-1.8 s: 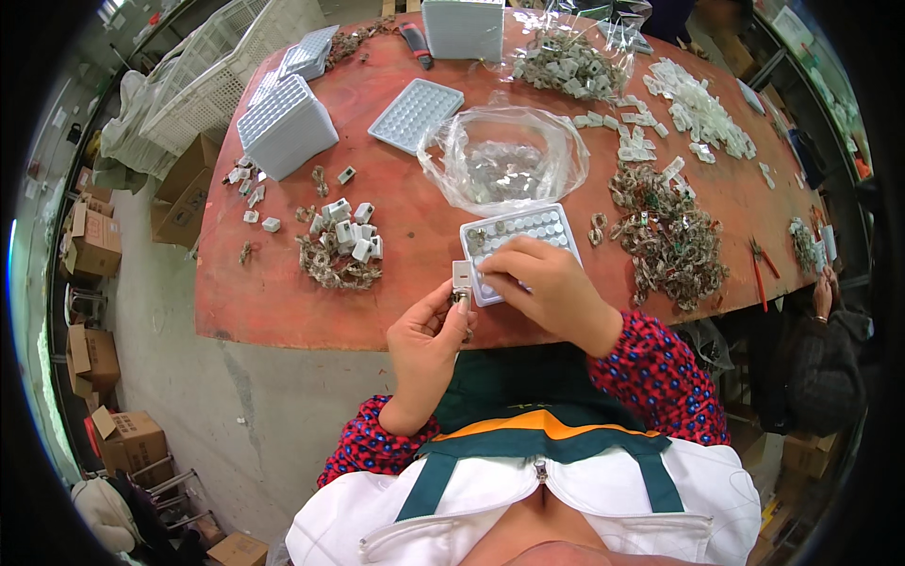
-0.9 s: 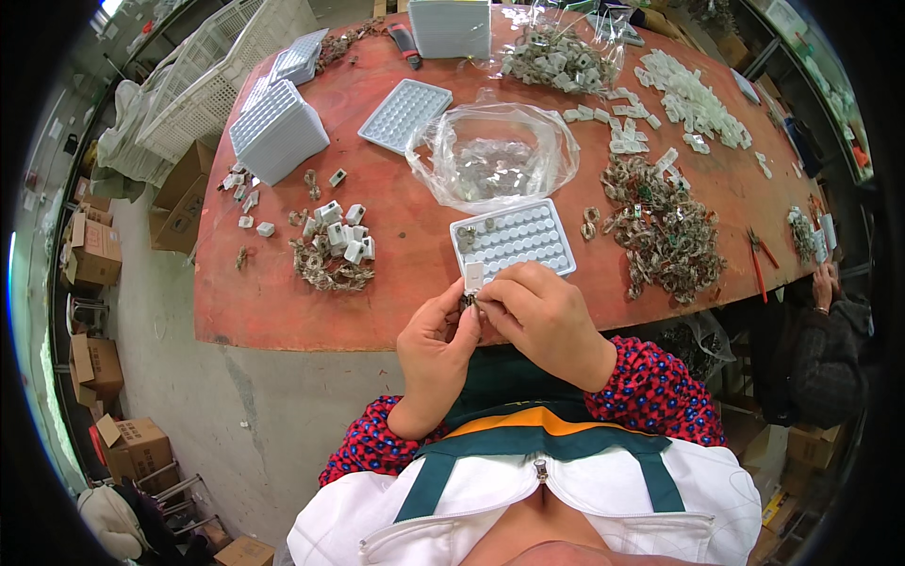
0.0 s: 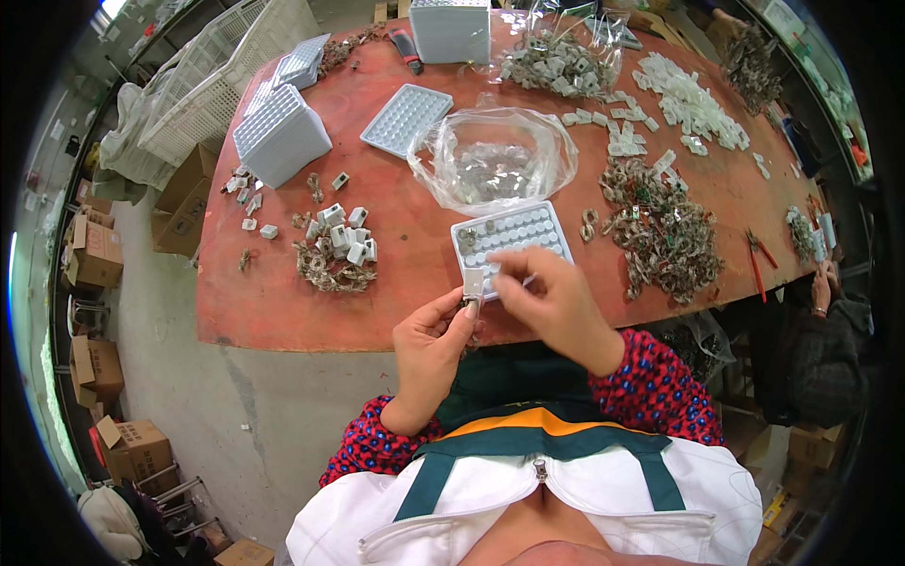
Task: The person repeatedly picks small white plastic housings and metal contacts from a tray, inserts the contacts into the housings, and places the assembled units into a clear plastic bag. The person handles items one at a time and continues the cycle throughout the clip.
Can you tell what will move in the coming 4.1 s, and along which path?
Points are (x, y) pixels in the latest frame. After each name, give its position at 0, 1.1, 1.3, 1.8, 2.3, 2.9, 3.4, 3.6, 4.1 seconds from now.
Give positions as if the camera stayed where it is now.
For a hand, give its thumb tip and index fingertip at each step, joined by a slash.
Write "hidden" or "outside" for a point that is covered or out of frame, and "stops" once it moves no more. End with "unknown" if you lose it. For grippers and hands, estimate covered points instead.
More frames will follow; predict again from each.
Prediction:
white plastic housing with LED wire: (472, 287) (489, 314) (480, 292) (479, 290) (481, 287) (506, 306) (511, 311) (507, 309) (462, 289)
left hand: (468, 308)/(468, 285) (490, 322)/(481, 285) (480, 305)/(474, 273) (481, 302)/(477, 265) (461, 283)/(476, 259) (487, 307)/(504, 280) (485, 306)/(503, 286) (485, 305)/(504, 286) (448, 286)/(456, 263)
right hand: (492, 294)/(487, 266) (503, 337)/(497, 315) (505, 288)/(504, 276) (496, 169)/(498, 166) (506, 160)/(499, 157) (529, 318)/(526, 299) (531, 308)/(531, 296) (529, 313)/(531, 300) (556, 197)/(553, 190)

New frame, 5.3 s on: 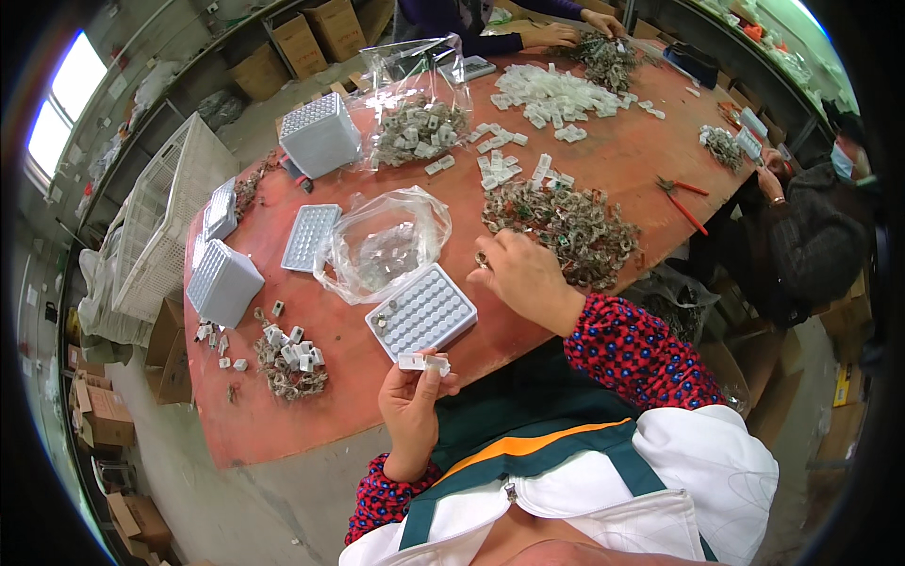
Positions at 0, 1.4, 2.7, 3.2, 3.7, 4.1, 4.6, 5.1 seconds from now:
white hinged plastic housing: (423, 364) (420, 354) (438, 391) (449, 367) (442, 384) (431, 385) (432, 390) (432, 377)
coiled LED wire with contacts: (482, 260) hidden (480, 380) (514, 392) (503, 407) (493, 402) (490, 402) hidden
left hand: (431, 370)/(431, 350) (443, 346)/(447, 337) (463, 378)/(466, 373) (463, 384)/(455, 354) (470, 394)/(444, 371) (459, 398)/(443, 367) (459, 397)/(439, 371) (450, 387)/(443, 358)
right hand: (476, 277)/(484, 255) (489, 276)/(487, 269) (494, 391)/(478, 368) (491, 371)/(482, 366) (471, 388)/(462, 378) (469, 391)/(456, 384) (476, 393)/(460, 381) (477, 389)/(462, 376)

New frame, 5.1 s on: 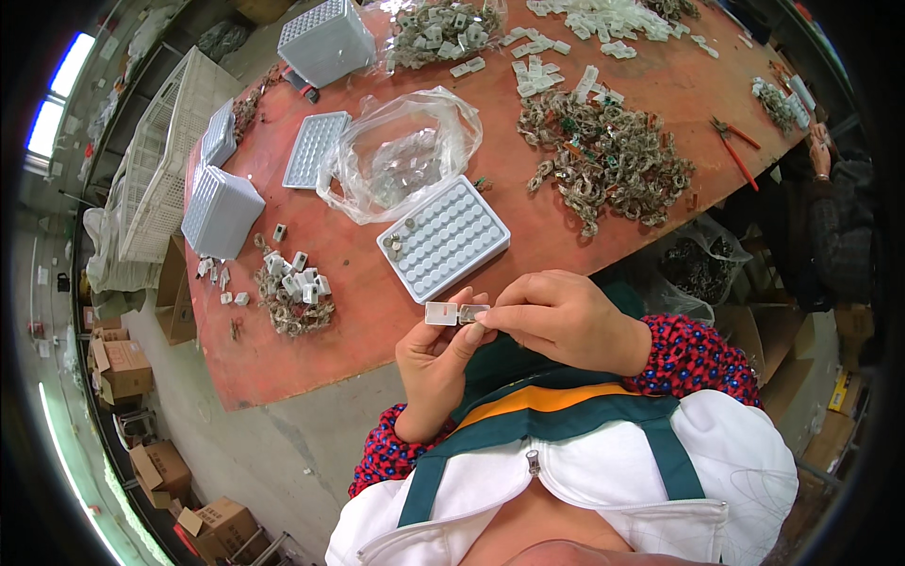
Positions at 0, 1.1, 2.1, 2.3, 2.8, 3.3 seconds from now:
white hinged plastic housing: (454, 314) (447, 308) (401, 296) (393, 290) (414, 281) (427, 281)
coiled LED wire with contacts: hidden (494, 333) (448, 320) (435, 336) (441, 337) hidden
left hand: (474, 326)/(467, 290) (458, 317)/(458, 288) (405, 312)/(407, 287) (387, 308)/(399, 287) (412, 303)/(422, 277) (439, 314)/(429, 274)
right hand: (507, 332)/(490, 317) (488, 318)/(492, 306) (447, 242)/(446, 234) (426, 218)/(410, 211) (432, 296)/(417, 285) (445, 305)/(438, 292)

